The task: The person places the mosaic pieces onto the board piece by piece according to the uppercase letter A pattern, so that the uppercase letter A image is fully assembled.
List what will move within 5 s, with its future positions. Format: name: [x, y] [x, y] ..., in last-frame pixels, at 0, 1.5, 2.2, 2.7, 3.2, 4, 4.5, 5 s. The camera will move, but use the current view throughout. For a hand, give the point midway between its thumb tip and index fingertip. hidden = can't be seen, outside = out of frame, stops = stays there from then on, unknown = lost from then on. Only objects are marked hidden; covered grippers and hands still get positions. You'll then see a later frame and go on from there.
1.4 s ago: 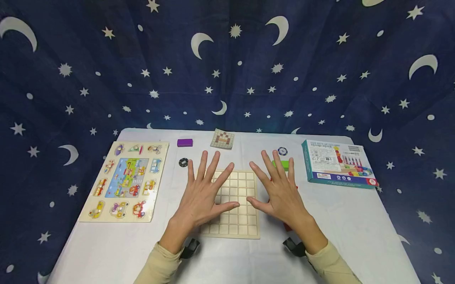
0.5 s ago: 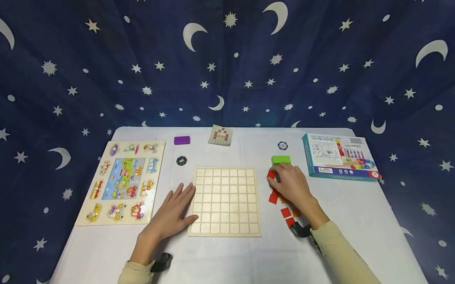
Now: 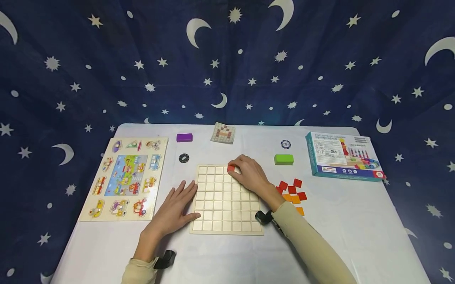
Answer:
red square tile: [283, 185] [284, 185] [286, 184] [278, 178] [241, 177] [236, 178] stops
right hand: [230, 170] [284, 185] [288, 187] [279, 180] [241, 179] [256, 182] [302, 184] [305, 183]

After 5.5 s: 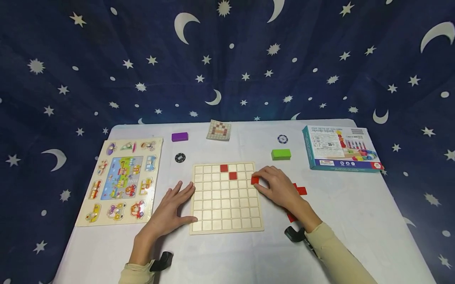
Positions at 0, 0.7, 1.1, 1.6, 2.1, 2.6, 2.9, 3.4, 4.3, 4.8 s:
red square tile: [255, 180] [242, 184] stops
red square tile: [278, 186] [278, 186] [278, 185] [278, 184] [282, 179] [250, 190] [244, 192] stops
right hand: [256, 181] [243, 185] [263, 182] [280, 184] [283, 180] [250, 191] [244, 193] [243, 195] [294, 187] [294, 184]

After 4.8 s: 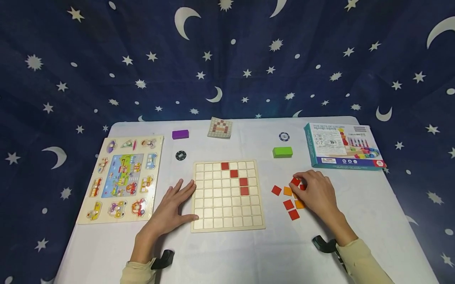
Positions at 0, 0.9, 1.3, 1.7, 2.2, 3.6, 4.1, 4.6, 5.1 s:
red square tile: [296, 181] [246, 199] stops
red square tile: [277, 190] [277, 190] [277, 190] [276, 189] [274, 187] [217, 174] stops
red square tile: [303, 188] [303, 188] [303, 188] [303, 188] [303, 188] [303, 188] [303, 188] [304, 187] [256, 179]
right hand: [296, 182] [244, 201] [244, 203] [265, 192] [273, 188] [234, 170] [297, 185] [305, 189] [256, 180]

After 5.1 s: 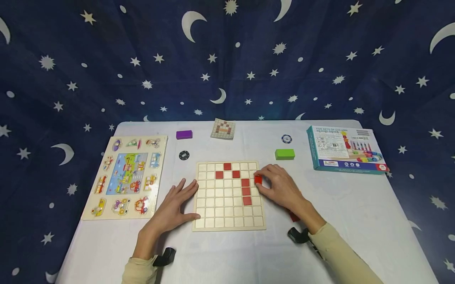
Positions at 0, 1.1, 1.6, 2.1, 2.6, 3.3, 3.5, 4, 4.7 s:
red square tile: [258, 180] [210, 183] stops
red square tile: [290, 206] [290, 206] [290, 206] [289, 206] [288, 204] [219, 192] [211, 193] stops
right hand: [258, 181] [219, 180] [279, 189] [289, 209] [287, 206] [218, 194] [210, 193] [208, 194] [265, 207]

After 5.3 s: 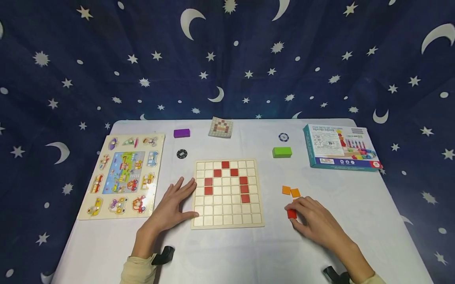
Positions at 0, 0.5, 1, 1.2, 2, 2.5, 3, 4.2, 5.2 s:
red square tile: [291, 214] [247, 198] [210, 200] stops
orange square tile: [287, 190] [287, 190] [287, 190] [287, 190] [287, 190] [287, 190] [286, 190] [218, 190] [218, 190]
right hand: [290, 217] [246, 201] [208, 203] [206, 206] [207, 205] [247, 192] [286, 192] [217, 190] [297, 194]

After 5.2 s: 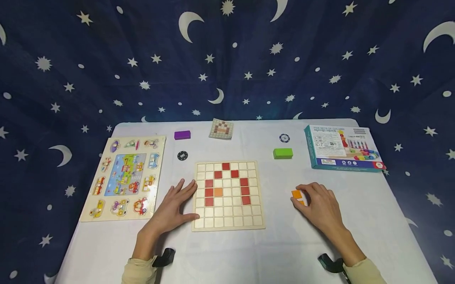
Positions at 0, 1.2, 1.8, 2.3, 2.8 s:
orange square tile: [296, 194] [228, 192] stops
orange square tile: [301, 203] [301, 203] [301, 203] [300, 205] [282, 195]
right hand: [298, 195] [227, 193] [245, 193] [298, 207] [282, 197]

